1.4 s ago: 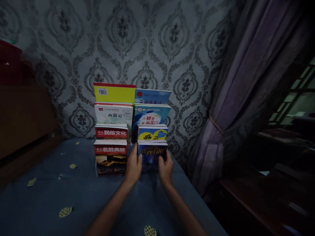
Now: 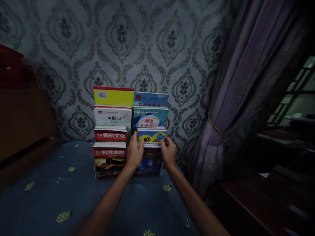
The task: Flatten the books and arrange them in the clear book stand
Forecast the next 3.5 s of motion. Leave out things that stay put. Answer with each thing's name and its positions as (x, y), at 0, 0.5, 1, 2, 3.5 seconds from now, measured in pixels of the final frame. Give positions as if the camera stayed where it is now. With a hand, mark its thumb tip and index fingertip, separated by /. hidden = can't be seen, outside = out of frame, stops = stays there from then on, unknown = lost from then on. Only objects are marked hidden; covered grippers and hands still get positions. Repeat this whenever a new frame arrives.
left hand: (142, 140)/(139, 129) (142, 140)/(139, 129) (133, 143)/(134, 132) (96, 129)/(100, 126) (96, 105)/(98, 106)
right hand: (161, 139)/(159, 135) (161, 140)/(158, 135) (165, 139)/(167, 130) (121, 140)/(124, 126) (138, 108)/(137, 107)

